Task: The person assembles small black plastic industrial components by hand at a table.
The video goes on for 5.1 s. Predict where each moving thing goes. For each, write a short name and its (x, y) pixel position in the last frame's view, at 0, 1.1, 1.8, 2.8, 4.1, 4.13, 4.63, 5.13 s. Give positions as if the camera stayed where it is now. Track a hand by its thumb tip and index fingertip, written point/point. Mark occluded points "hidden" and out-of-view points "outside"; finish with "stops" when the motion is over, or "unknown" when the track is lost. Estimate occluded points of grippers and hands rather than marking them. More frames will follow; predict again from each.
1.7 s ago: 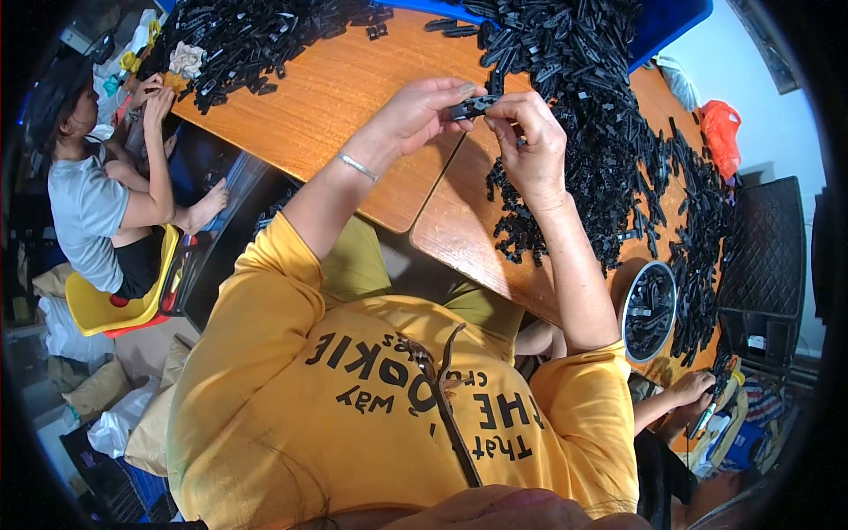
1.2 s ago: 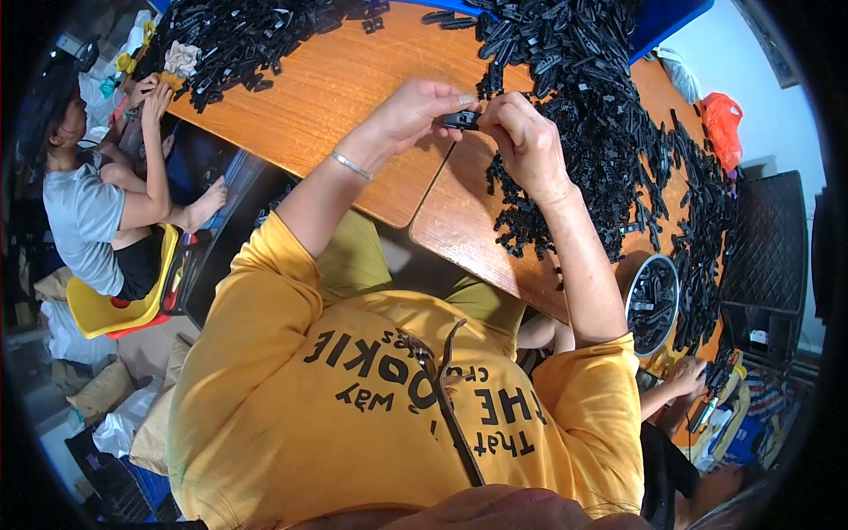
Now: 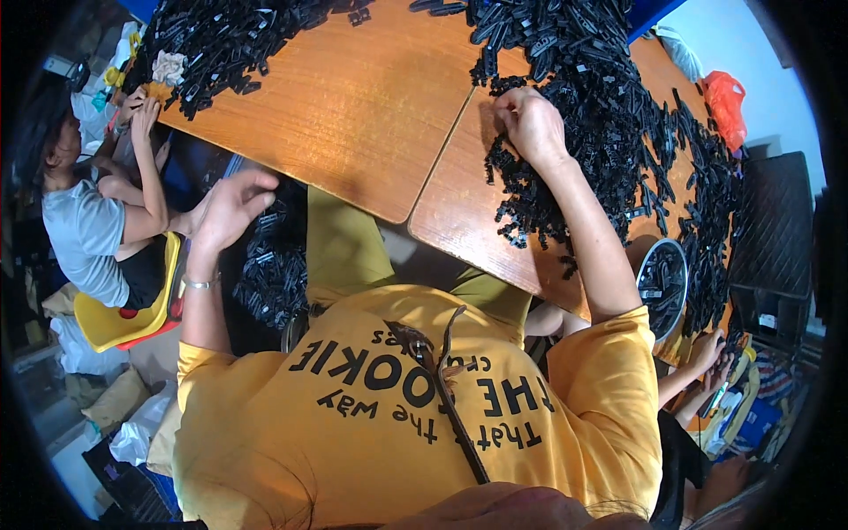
black plastic clip: hidden (470, 57) (443, 72) (450, 96) hidden hidden hidden hidden
black plastic clip: hidden (424, 3) (424, 3) (424, 3) (424, 3) (424, 3) (419, 40) (413, 88)
left hand: (269, 203)/(272, 191) (467, 62)/(471, 54) (438, 72)/(450, 66) (445, 76)/(468, 80) (279, 154)/(280, 145) (298, 134)/(299, 125) (417, 13)/(413, 8) (417, 75)/(428, 75)
right hand: (506, 115)/(504, 107) (476, 120)/(478, 111) (466, 115)/(479, 108) (479, 102)/(476, 97) (470, 82)/(479, 75) (472, 82)/(479, 76) (466, 95)/(467, 87) (449, 89)/(463, 87)

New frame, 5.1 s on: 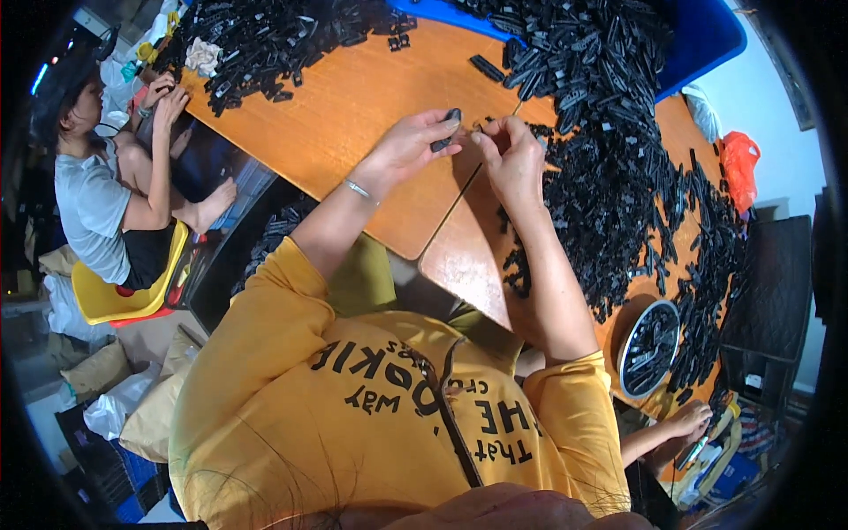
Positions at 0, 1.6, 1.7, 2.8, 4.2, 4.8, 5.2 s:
black plastic clip: (445, 130) (456, 150) (456, 150) hidden hidden hidden hidden
black plastic clip: (486, 68) (486, 68) (486, 68) (486, 68) (490, 115) (477, 136) (439, 152)
left hand: (451, 116)/(461, 116) (457, 150)/(461, 123) (457, 151)/(460, 123) (398, 116)/(405, 97) (484, 95)/(505, 101) (486, 117)/(496, 125) (436, 162)/(452, 138)
right hand: (480, 136)/(493, 136) (465, 160)/(473, 157) (464, 160)/(472, 157) (501, 132)/(503, 126) (502, 133)/(513, 130) (504, 144)/(507, 142) (440, 171)/(458, 159)

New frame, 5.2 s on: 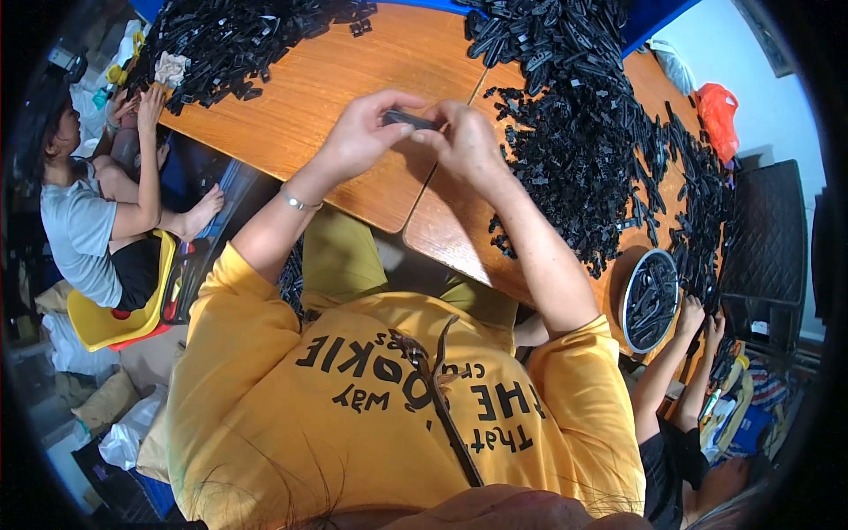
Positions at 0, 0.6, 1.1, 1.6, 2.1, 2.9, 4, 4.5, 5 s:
black plastic clip: hidden hidden (478, 38) (460, 81) (467, 80) (463, 85) (445, 115) (424, 128) hidden
left hand: (409, 130)/(422, 106) (357, 114)/(357, 103) (481, 53)/(476, 45) (460, 79)/(469, 74) (463, 84)/(475, 66) (450, 68)/(470, 71) (450, 122)/(461, 107) (423, 136)/(437, 115) (290, 175)/(295, 160)
right hand: (414, 140)/(431, 126) (507, 97)/(499, 88) (489, 107)/(494, 99) (483, 86)/(488, 88) (480, 87)/(488, 87) (483, 96)/(487, 91) (467, 121)/(471, 117) (423, 147)/(440, 132) (501, 120)/(498, 108)

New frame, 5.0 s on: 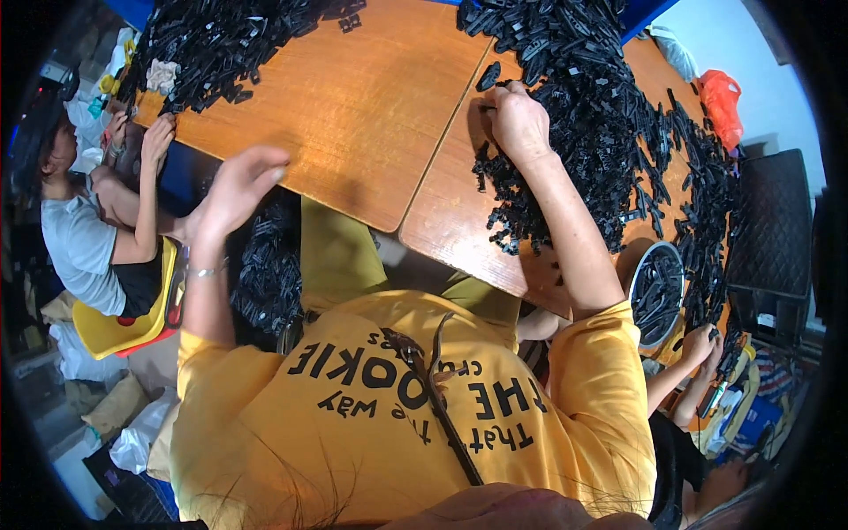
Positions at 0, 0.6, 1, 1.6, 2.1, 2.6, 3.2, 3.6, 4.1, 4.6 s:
black plastic clip: (489, 76) (499, 76) (493, 85) (494, 90) (423, 106) hidden hidden hidden hidden hidden
bunch of black plastic clips: hidden hidden hidden hidden hidden hidden (536, 37) (504, 40) (475, 49) (475, 49)
left hand: (281, 178)/(286, 163) (494, 79)/(481, 73) (486, 84)/(487, 79) (493, 96)/(500, 74) (427, 121)/(433, 102) (283, 178)/(283, 159) (533, 69)/(546, 58) (490, 62)/(506, 56) (547, 96)/(559, 88) (493, 77)/(504, 76)
right hand: (496, 111)/(493, 99) (503, 119)/(509, 109) (512, 102)/(523, 102) (506, 101)/(513, 100) (417, 136)/(438, 135) (508, 105)/(515, 100) (499, 110)/(496, 97) (502, 117)/(501, 107) (487, 122)/(487, 112) (486, 129)/(488, 124)

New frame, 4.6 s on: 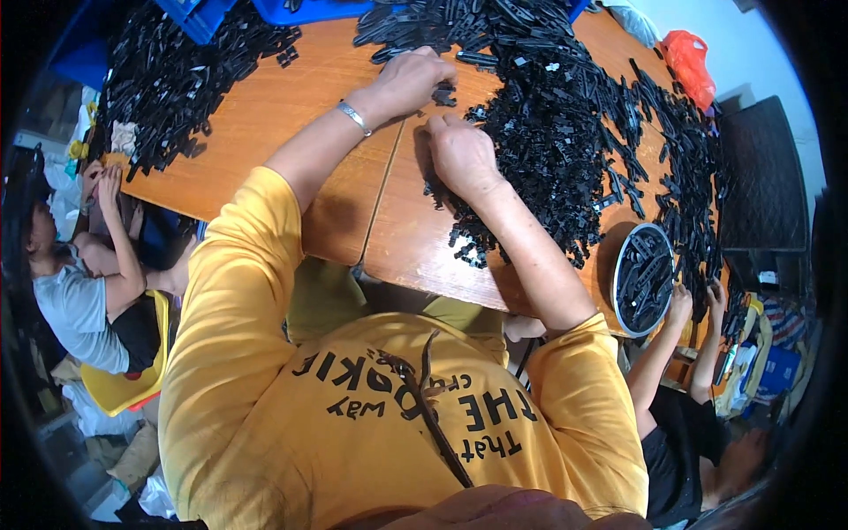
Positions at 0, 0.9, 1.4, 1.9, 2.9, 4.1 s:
black plastic clip: hidden (387, 109) (382, 102) (391, 120) (389, 202) hidden
black plastic clip: hidden hidden hidden (337, 107) (337, 107) (350, 96)
left hand: (437, 84)/(448, 80) (383, 109)/(384, 100) (377, 100)/(380, 87) (383, 120)/(389, 101) (394, 183)/(408, 184) (351, 104)/(349, 88)
right hand: (436, 141)/(438, 135) (433, 121)/(429, 115) (418, 119)/(422, 111) (412, 134)/(420, 130) (417, 202)/(412, 197) (389, 137)/(394, 130)

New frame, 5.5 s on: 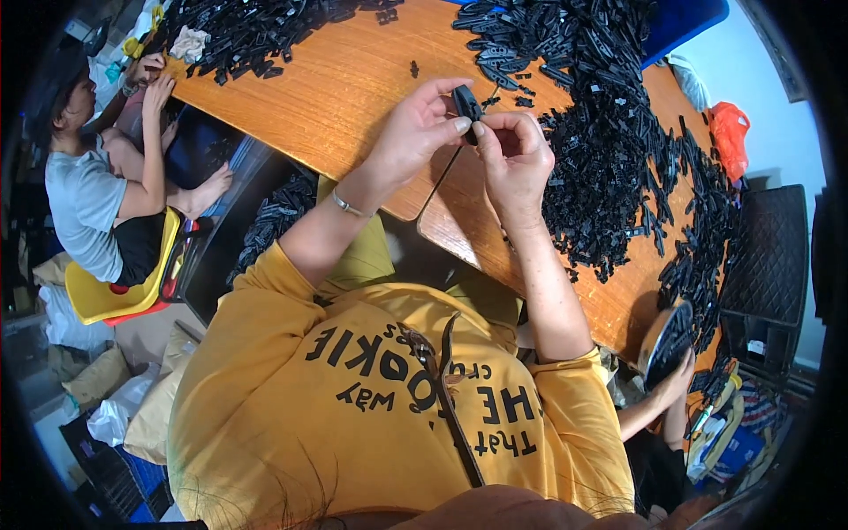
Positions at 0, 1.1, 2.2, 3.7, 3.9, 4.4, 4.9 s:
black plastic clip: hidden hidden (508, 103) (456, 146) (382, 175) hidden hidden
small black plastic insert: (415, 69) hidden (519, 107) hidden hidden hidden hidden
left hand: (469, 123)/(470, 82) (366, 90)/(372, 81) (498, 101)/(499, 98) (457, 157)/(470, 137) (386, 187)/(401, 167) (479, 56)/(475, 45) (499, 69)/(488, 62)
right hand: (474, 128)/(486, 125) (415, 100)/(420, 97) (519, 119)/(530, 119) (456, 167)/(470, 155) (400, 190)/(413, 179) (497, 108)/(490, 101) (490, 130)/(497, 123)

